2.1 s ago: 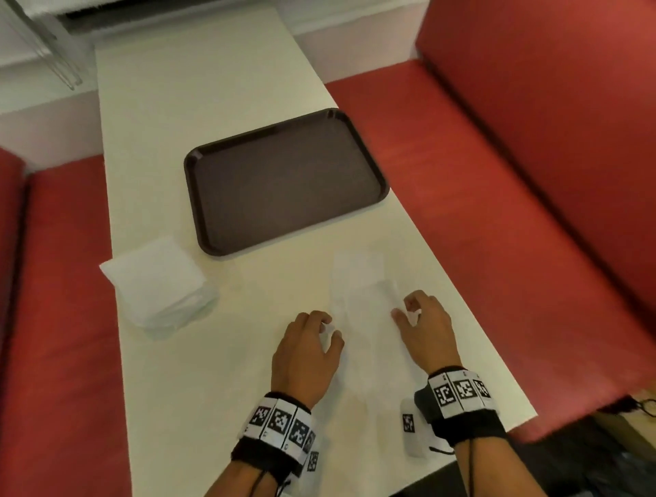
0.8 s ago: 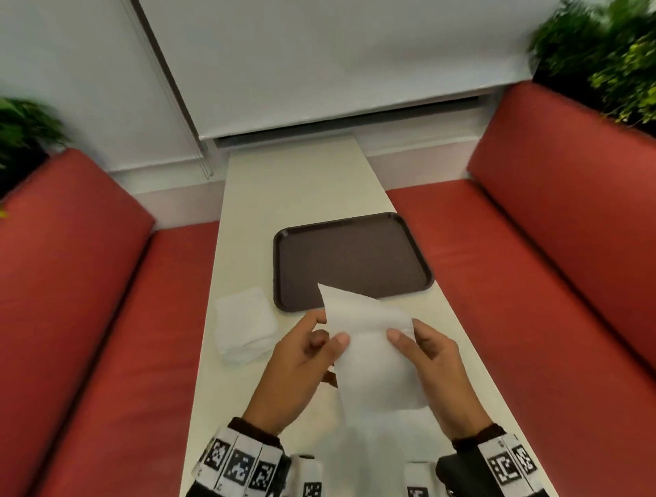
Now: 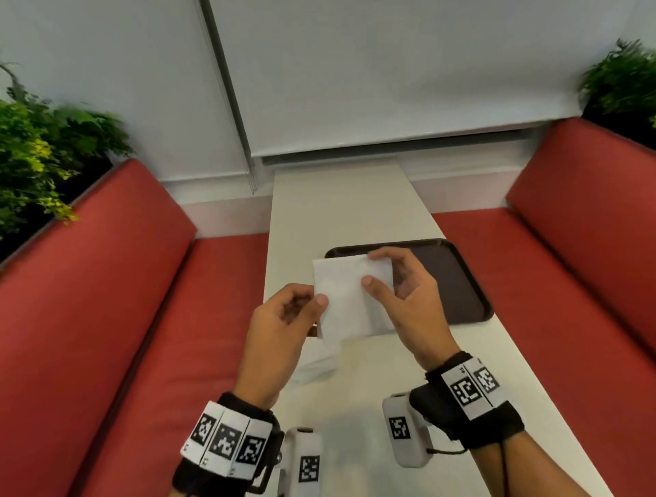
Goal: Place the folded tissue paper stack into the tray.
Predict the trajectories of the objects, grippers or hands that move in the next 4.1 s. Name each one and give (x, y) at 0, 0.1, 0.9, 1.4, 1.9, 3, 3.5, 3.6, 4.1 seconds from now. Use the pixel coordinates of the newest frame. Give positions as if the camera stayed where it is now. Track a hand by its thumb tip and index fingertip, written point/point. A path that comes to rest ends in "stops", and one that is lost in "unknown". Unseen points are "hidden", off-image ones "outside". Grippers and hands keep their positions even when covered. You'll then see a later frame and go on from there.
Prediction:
white tissue sheet: (352, 297) (334, 286) (307, 331) (305, 326) (292, 335) hidden hidden hidden hidden
white tissue sheet: hidden hidden (460, 432) (460, 432) (460, 432) (460, 432) (473, 438) (471, 439) (493, 441)
left hand: (320, 297)/(326, 296) (308, 292)/(313, 289) (291, 337)/(282, 334) (294, 327)/(280, 330) (286, 335)/(280, 315) (430, 416)/(414, 400) (448, 429)/(440, 429) (451, 430)/(446, 434) (461, 420)/(462, 411)
right hand: (367, 280)/(372, 259) (352, 283)/(368, 253) (324, 338)/(330, 322) (317, 329)/(326, 311) (305, 346)/(294, 329) (489, 438)/(509, 424) (491, 453)/(511, 428) (498, 443)/(511, 441) (495, 420)/(483, 409)

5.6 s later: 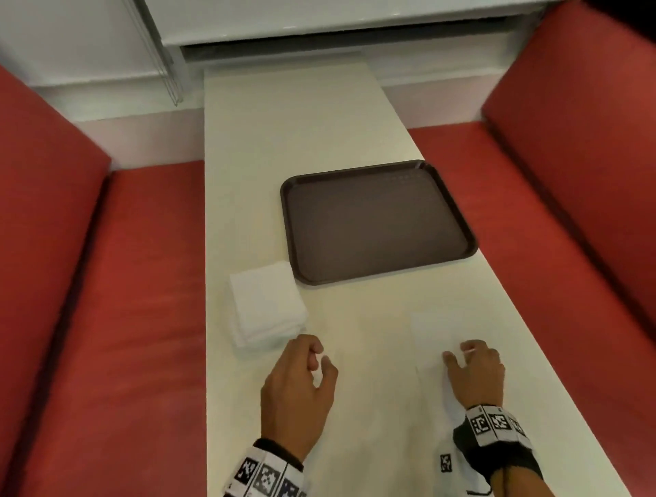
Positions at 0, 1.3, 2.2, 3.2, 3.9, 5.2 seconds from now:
stack of folded white tissues: (266, 305) (266, 305) (266, 305) (358, 371) (414, 406) outside
white tissue sheet: (439, 354) (435, 378) (265, 301) hidden hidden hidden
left hand: (323, 361)/(320, 354) (443, 395)/(414, 344) (253, 285)/(212, 299) (361, 402)/(336, 335) (440, 466)/(376, 371) outside/(633, 478)
right hand: (445, 357)/(462, 355) (470, 376)/(477, 361) (274, 285)/(291, 281) (341, 395)/(350, 326) (424, 447)/(413, 376) unknown

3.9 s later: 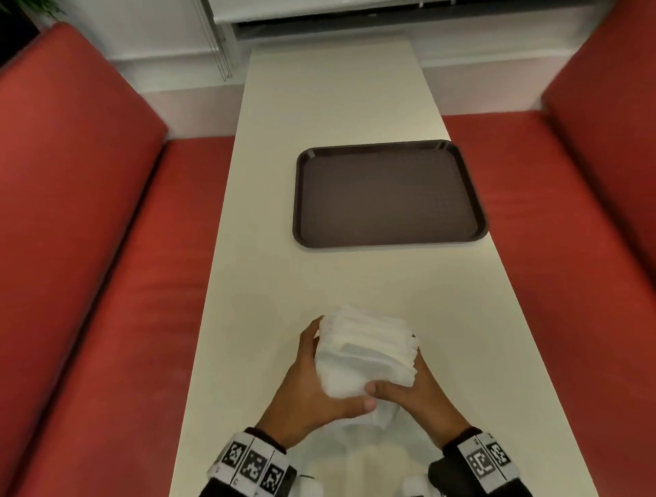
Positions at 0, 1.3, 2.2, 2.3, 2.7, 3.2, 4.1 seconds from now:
stack of folded white tissues: (366, 359) (478, 457) (436, 351) (400, 345) (350, 393) (331, 352) (371, 356)
left hand: (375, 413)/(337, 322) outside/(442, 366) outside/(436, 266) (436, 426)/(405, 282) (346, 428)/(330, 353) (325, 384)/(312, 321) (368, 360)/(378, 318)

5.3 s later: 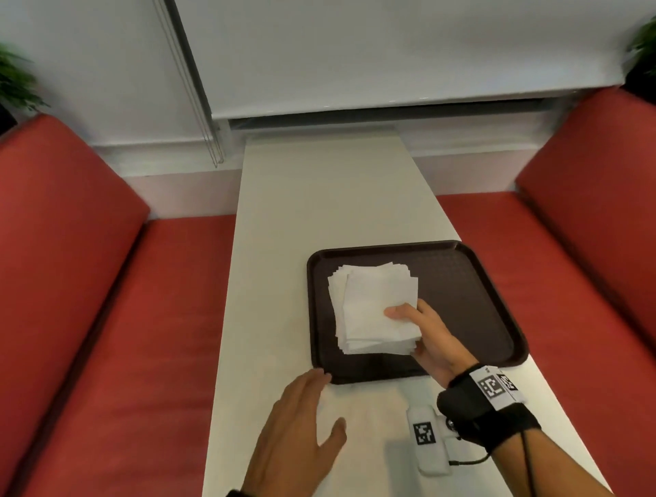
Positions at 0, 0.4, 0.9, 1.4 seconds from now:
stack of folded white tissues: (374, 308) (364, 299) (347, 271) (347, 267)
left hand: (350, 414)/(337, 372) (359, 426)/(354, 393) (365, 431)/(357, 403) (350, 390)/(332, 352)
right hand: (387, 316)/(391, 295) (375, 302)/(380, 289) (354, 269)/(366, 267) (358, 248)/(368, 254)

